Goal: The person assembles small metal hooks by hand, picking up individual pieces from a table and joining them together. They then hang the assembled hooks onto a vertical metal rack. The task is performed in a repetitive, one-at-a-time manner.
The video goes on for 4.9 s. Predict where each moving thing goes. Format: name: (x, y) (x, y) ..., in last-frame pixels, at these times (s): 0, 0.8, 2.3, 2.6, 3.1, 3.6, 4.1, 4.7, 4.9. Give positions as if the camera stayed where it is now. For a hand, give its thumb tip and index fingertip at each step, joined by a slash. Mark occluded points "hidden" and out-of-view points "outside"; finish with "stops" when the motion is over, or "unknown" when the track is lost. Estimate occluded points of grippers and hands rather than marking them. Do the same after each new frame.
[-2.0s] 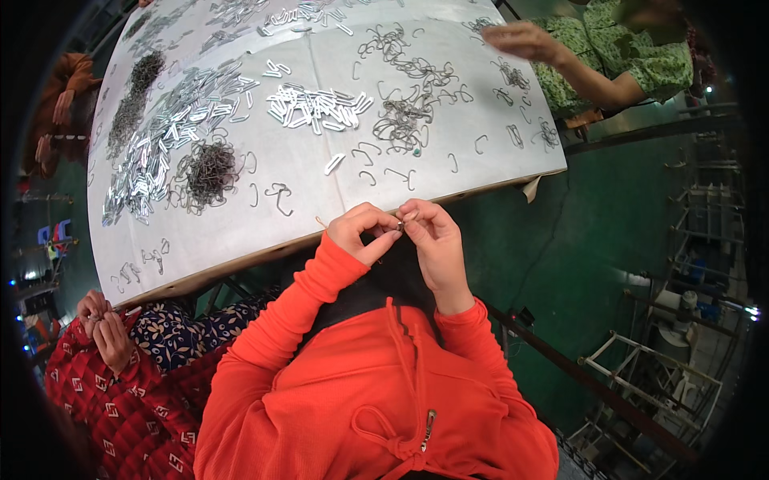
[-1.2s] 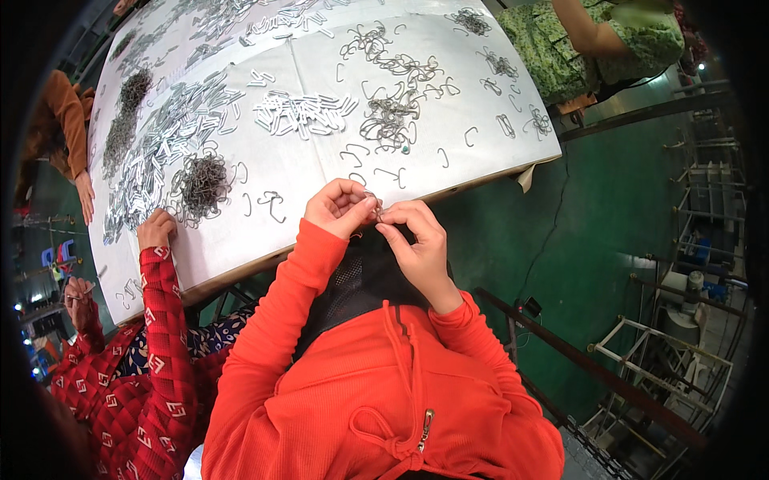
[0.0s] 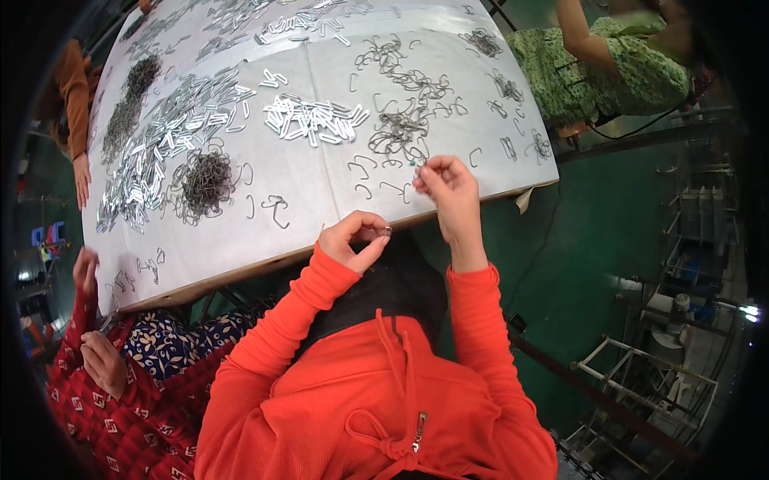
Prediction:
dark wire hook: (417, 174) (396, 236) hidden hidden hidden hidden hidden hidden hidden
dark wire hook: hidden hidden hidden (430, 154) (428, 148) (459, 171) (474, 159) stops
right hand: (423, 170)/(423, 167) (406, 236)/(401, 230) (390, 240)/(399, 231) (428, 162)/(431, 159) (427, 154)/(430, 152) (461, 178)/(464, 169) (420, 152)/(425, 151) (420, 163)/(425, 162) (419, 162)/(424, 160)

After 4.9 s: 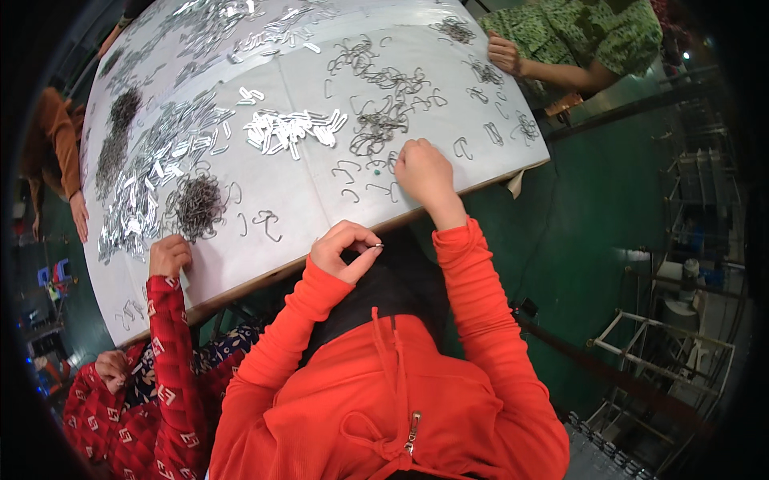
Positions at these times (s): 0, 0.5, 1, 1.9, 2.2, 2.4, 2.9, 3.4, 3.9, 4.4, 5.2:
dark wire hook: (459, 149) (459, 149) (459, 149) (466, 147) (488, 148) (486, 154) stops
dark wire hook: (395, 160) (426, 156) (426, 156) (426, 156) (426, 156) (426, 156) (428, 147) (398, 231) (390, 242) hidden hidden
flat silver clip: hidden hidden hidden hidden hidden hidden hidden hidden hidden (294, 145) (363, 216)
left hand: (374, 250)/(374, 243) (377, 251)/(376, 245) (377, 253)/(376, 246) (380, 256)/(380, 250) (382, 257)/(382, 250) (382, 256)/(381, 250) (384, 257)/(383, 250) (380, 250)/(379, 242) (379, 248)/(376, 240) (307, 150)/(301, 140) (360, 214)/(358, 206)
right hand: (404, 159)/(409, 157) (460, 147)/(464, 145) (469, 149)/(475, 149) (465, 151)/(470, 153) (480, 155)/(485, 154) (441, 154)/(443, 149) (433, 152)/(437, 148) (403, 225)/(398, 216) (398, 237)/(397, 235) (385, 254)/(389, 251) (379, 240)/(383, 235)

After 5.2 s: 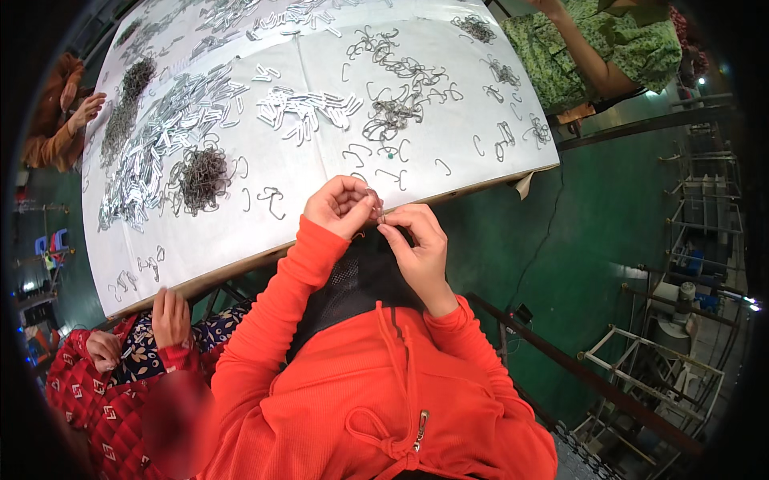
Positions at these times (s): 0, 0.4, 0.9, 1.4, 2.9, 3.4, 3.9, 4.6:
flat silver clip: hidden hidden hidden hidden (306, 140) (382, 203) (381, 214) hidden
tangled bunch of wire hooks: (390, 118) (390, 118) (390, 118) (390, 118) (390, 118) (390, 118) (390, 118) (418, 121)
left hand: (368, 198)/(367, 189) (371, 212)/(369, 205) (378, 226)/(376, 218) (378, 228)/(376, 217) (309, 142)/(306, 137) (379, 207)/(379, 203) (377, 221)/(376, 214) (371, 221)/(369, 217)
right hand: (385, 227)/(390, 222) (384, 225)/(389, 222) (409, 161)/(408, 150) (412, 155)/(416, 152) (397, 234)/(401, 228) (387, 232)/(394, 224) (396, 226)/(401, 214) (425, 140)/(429, 133)

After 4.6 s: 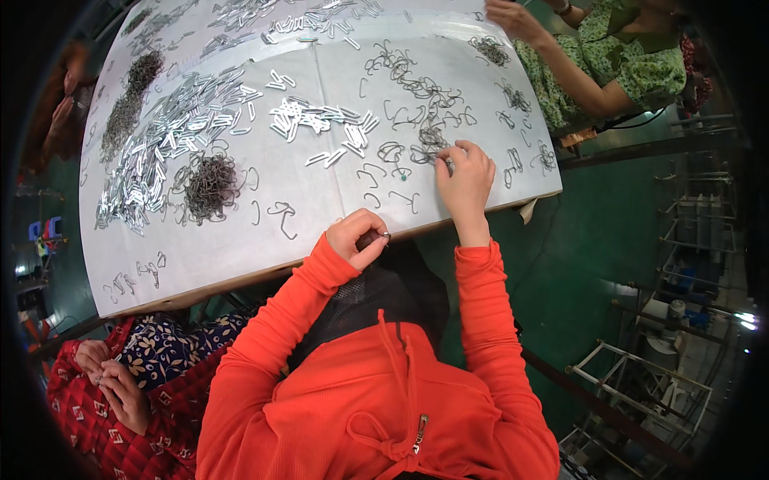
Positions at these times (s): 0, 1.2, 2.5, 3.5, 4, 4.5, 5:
flat silver clip: (334, 157) (334, 157) (334, 157) (394, 235) hidden hidden hidden
dark wire hook: hidden hidden hidden hidden (406, 160) (416, 151) (398, 244)
left hand: (380, 241)/(379, 237) (380, 242)/(379, 237) (356, 201)/(357, 193) (391, 239)/(394, 232) (384, 244)/(388, 240) stops
right hand: (436, 162)/(440, 155) (408, 156)/(411, 152) (395, 253)/(402, 250) (399, 247)/(406, 242) (409, 162)/(412, 159) (413, 157)/(419, 153) (410, 242)/(406, 238)

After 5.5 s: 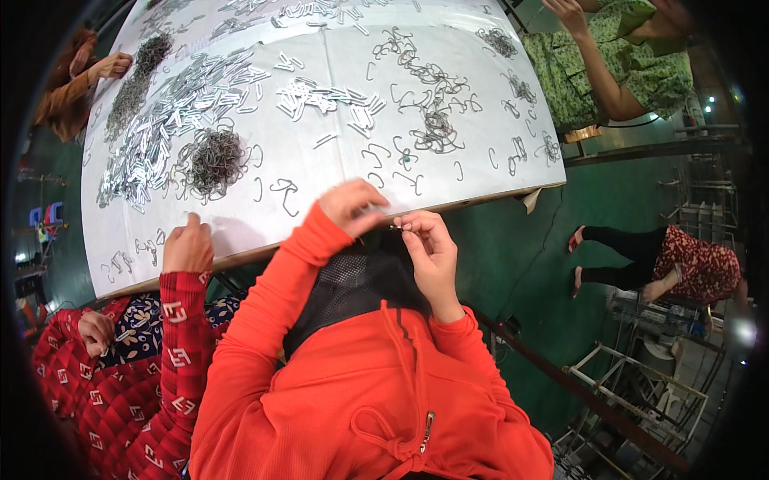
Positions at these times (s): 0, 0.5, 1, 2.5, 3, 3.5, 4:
flat silver clip: (324, 140) (372, 173) (405, 213) hidden hidden hidden hidden
dark wire hook: hidden hidden hidden (401, 144) (402, 140) (406, 221) hidden
left hand: (373, 207)/(379, 198) (368, 175)/(369, 171) (399, 220)/(402, 212) (387, 227)/(390, 222) (386, 227)/(390, 222) (389, 223)/(392, 218) (386, 222)/(393, 213)
right hand: (406, 232)/(407, 227) (410, 230)/(413, 224) (406, 230)/(413, 224) (422, 146)/(428, 145) (400, 151)/(407, 147) (416, 221)/(416, 218) (415, 237)/(421, 233)

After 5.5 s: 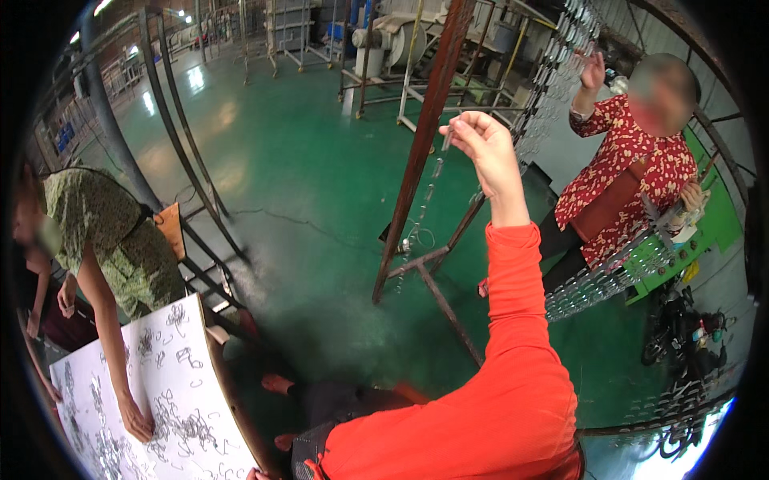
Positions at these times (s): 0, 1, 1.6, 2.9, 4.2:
chain of linked metal hooks and clips: (430, 192) (522, 64) (519, 81) (507, 136) (507, 136)
left hand: (252, 463)/(247, 459) (253, 454)/(245, 452) (256, 468)/(247, 465) (259, 477)/(254, 473) (281, 443)/(279, 437)
right hand: (457, 119)/(454, 120) outside outside (449, 215)/(449, 213) (299, 435)/(295, 434)

